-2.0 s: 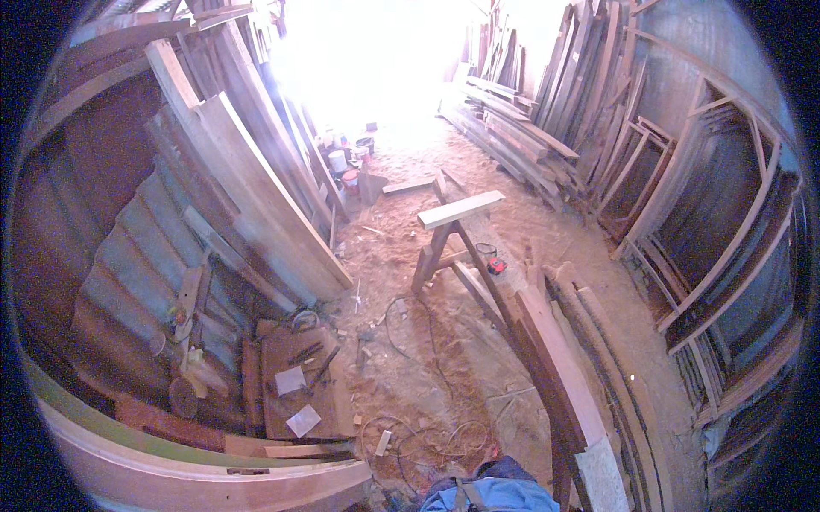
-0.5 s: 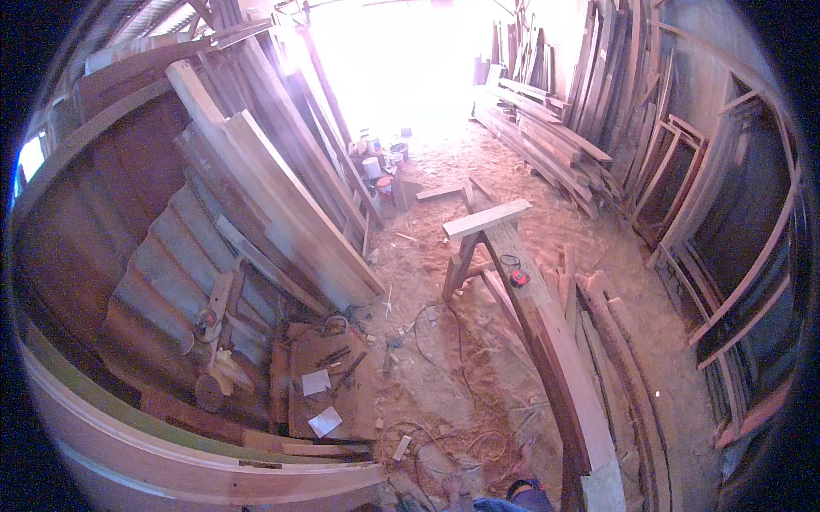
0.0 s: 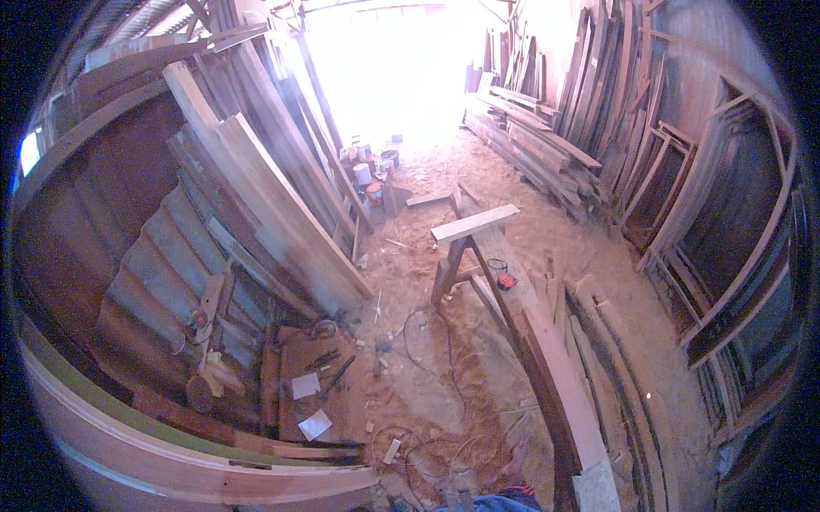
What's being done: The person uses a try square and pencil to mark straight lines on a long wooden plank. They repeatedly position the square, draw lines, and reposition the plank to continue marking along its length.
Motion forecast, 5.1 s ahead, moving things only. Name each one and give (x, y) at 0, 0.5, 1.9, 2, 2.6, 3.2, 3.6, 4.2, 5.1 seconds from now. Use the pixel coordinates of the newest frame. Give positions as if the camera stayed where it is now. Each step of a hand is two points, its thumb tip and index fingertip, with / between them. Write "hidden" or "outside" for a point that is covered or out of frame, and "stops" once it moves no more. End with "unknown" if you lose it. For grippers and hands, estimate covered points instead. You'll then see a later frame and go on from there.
steel try square with black handle: hidden hidden (520, 407) (525, 401) (547, 391) (540, 390) (542, 387) (541, 388) (533, 394)

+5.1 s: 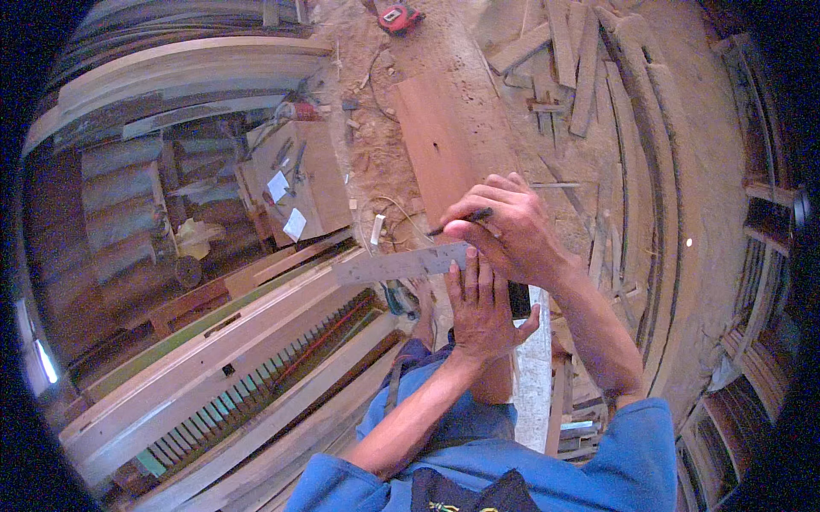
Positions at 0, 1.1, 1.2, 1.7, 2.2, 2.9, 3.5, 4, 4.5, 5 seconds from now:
steel try square with black handle: (429, 261) (433, 240) (433, 236) (432, 235) (431, 236) (431, 236) (429, 231) (555, 265) (575, 386) (480, 359)
dark pencil: (461, 221) (539, 241) hidden hidden hidden (559, 186) (539, 160) (552, 327) (539, 435) (440, 382)
left hand: (535, 306)/(498, 261) (532, 292)/(489, 235) (529, 289)/(487, 230) (527, 287)/(487, 230) (533, 291)/(486, 233) (531, 282)/(489, 231) (532, 278)/(492, 226) (571, 393)/(618, 371) (568, 374)/(605, 350) (451, 346)/(520, 345)
right hand: (445, 242)/(463, 231) (517, 251)/(521, 240) (504, 272)/(504, 254) (502, 273)/(493, 254) (501, 275)/(494, 255) (539, 189)/(536, 200) (516, 169)/(518, 175) (632, 330)/(622, 313) (534, 421)/(537, 420) (448, 370)/(440, 366)

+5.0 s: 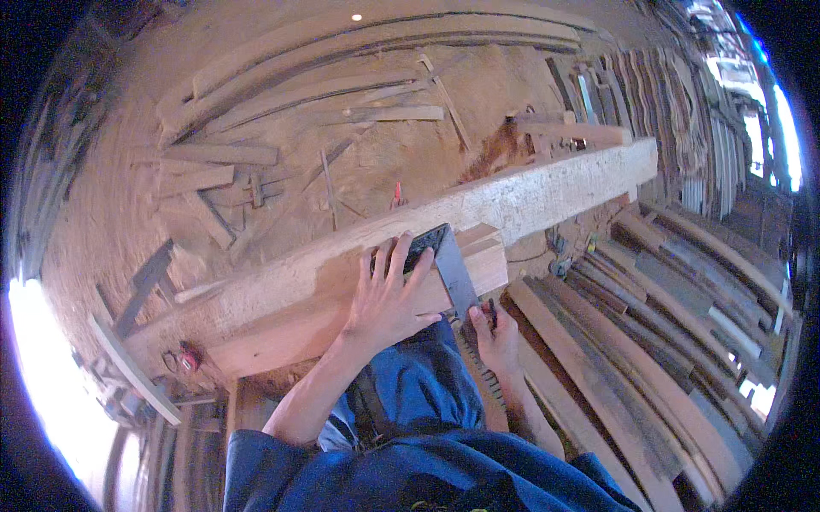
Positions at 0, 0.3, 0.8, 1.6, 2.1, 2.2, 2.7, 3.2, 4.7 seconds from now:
steel try square with black handle: (457, 282) (466, 289) (463, 289) (463, 289) (463, 289) (463, 289) (464, 287) (467, 286) (547, 273)
dark pencil: (491, 315) (496, 314) (501, 305) (500, 303) (500, 302) (500, 302) (501, 301) (526, 297) (547, 322)
reddish wooden plank: (348, 316) (348, 316) (348, 316) (348, 316) (348, 316) (348, 316) (348, 316) (348, 316) (367, 310)
left hand: (436, 320)/(427, 252) (433, 318)/(445, 260) (426, 316)/(448, 262) (425, 315)/(449, 261) (426, 316)/(449, 261) (426, 316)/(448, 261) (426, 315)/(448, 259) (425, 316)/(447, 261) (354, 341)/(362, 295)
right hand: (473, 312)/(477, 312) (476, 314)/(479, 315) (475, 303)/(477, 308) (473, 305)/(473, 312) (473, 305)/(474, 311) (474, 304)/(475, 310) (474, 302)/(476, 309) (514, 291)/(501, 300) (535, 307)/(524, 310)

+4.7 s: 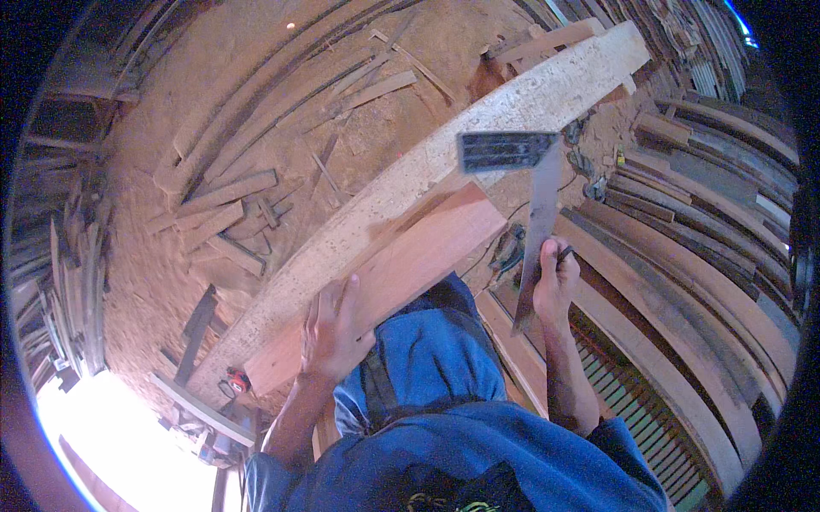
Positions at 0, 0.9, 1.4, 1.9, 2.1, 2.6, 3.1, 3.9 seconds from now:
steel try square with black handle: (545, 198) (466, 254) (460, 248) (461, 244) (461, 244) (467, 248) (472, 250) (272, 311)
dark pencil: (562, 255) (513, 277) (504, 243) (504, 239) (504, 240) (520, 222) (525, 239) hidden
reddish wooden plank: (372, 292) (353, 313) stops
left hand: (361, 326)/(350, 280) (426, 283)/(412, 229) (419, 276)/(419, 232) (419, 278)/(421, 232) (418, 279)/(421, 233) (419, 277)/(419, 231) (423, 268)/(419, 222) (435, 364)/(339, 369)
right hand: (542, 241)/(532, 248) (495, 277)/(493, 277) (473, 241)/(475, 249) (473, 240)/(477, 251) (472, 241)/(478, 251) (529, 223)/(514, 227) (517, 243)/(515, 240) (414, 382)/(370, 331)

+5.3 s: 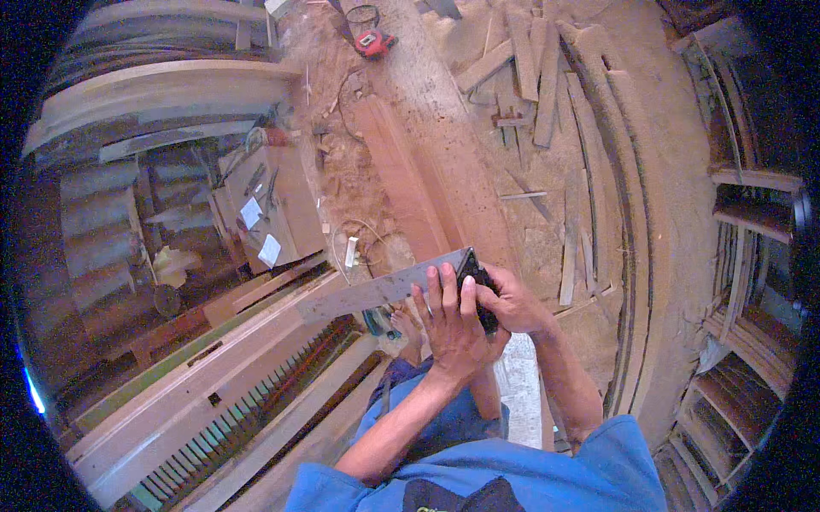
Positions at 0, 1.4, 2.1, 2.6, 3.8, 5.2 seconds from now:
steel try square with black handle: (400, 284) (394, 285) (433, 253) (651, 239) (607, 311) (461, 282)
dark pencil: hidden (446, 239) hidden hidden hidden (484, 367)
reddish wooden plank: (424, 241) (424, 241) (449, 273) (397, 143) outside hidden
left hand: (500, 312)/(469, 277) (498, 312)/(465, 272) (493, 322)/(429, 305) (400, 201)/(373, 179) outside (452, 329)/(450, 306)
right hand: (469, 289)/(458, 277) (427, 235)/(443, 234) (509, 265)/(505, 266) (651, 332)/(648, 316) (568, 368)/(584, 365) (458, 359)/(467, 348)

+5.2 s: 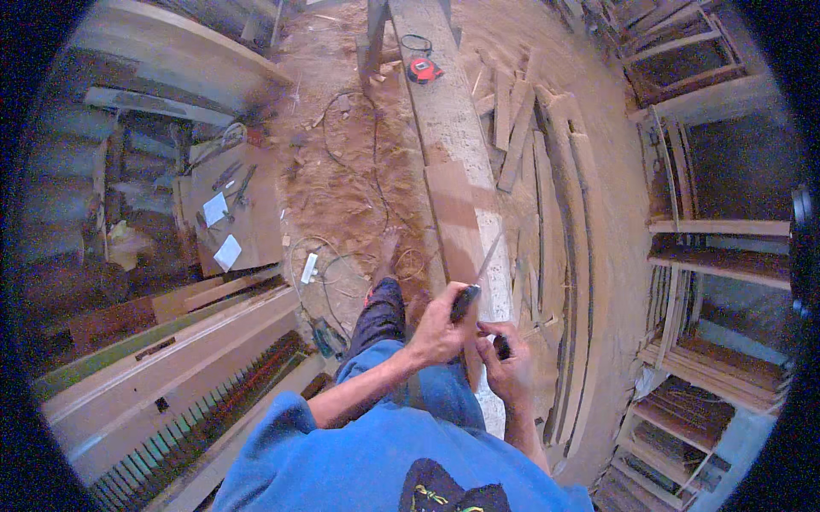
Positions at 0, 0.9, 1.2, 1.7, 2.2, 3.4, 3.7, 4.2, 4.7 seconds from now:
steel try square with black handle: (482, 271) (541, 286) (507, 285) (490, 267) (481, 287) (483, 333) (490, 333) (497, 340) (498, 351)
dark pencil: (500, 344) (530, 336) (538, 340) (532, 335) (527, 345) hidden hidden hidden hidden
left hand: (473, 312)/(470, 293) (505, 313)/(505, 305) (478, 309)/(478, 307) (457, 290)/(454, 292) (480, 309)/(467, 294) (419, 340)/(481, 341) (431, 324)/(484, 342) (440, 324)/(487, 353) (442, 330)/(488, 358)
right hand: (479, 338)/(482, 330) (516, 322)/(512, 324) (528, 330)/(523, 332) (530, 322)/(521, 324) (516, 337)/(513, 337) (428, 335)/(420, 328) (448, 328)/(441, 319) (456, 329)/(454, 323) (460, 345)/(460, 338)

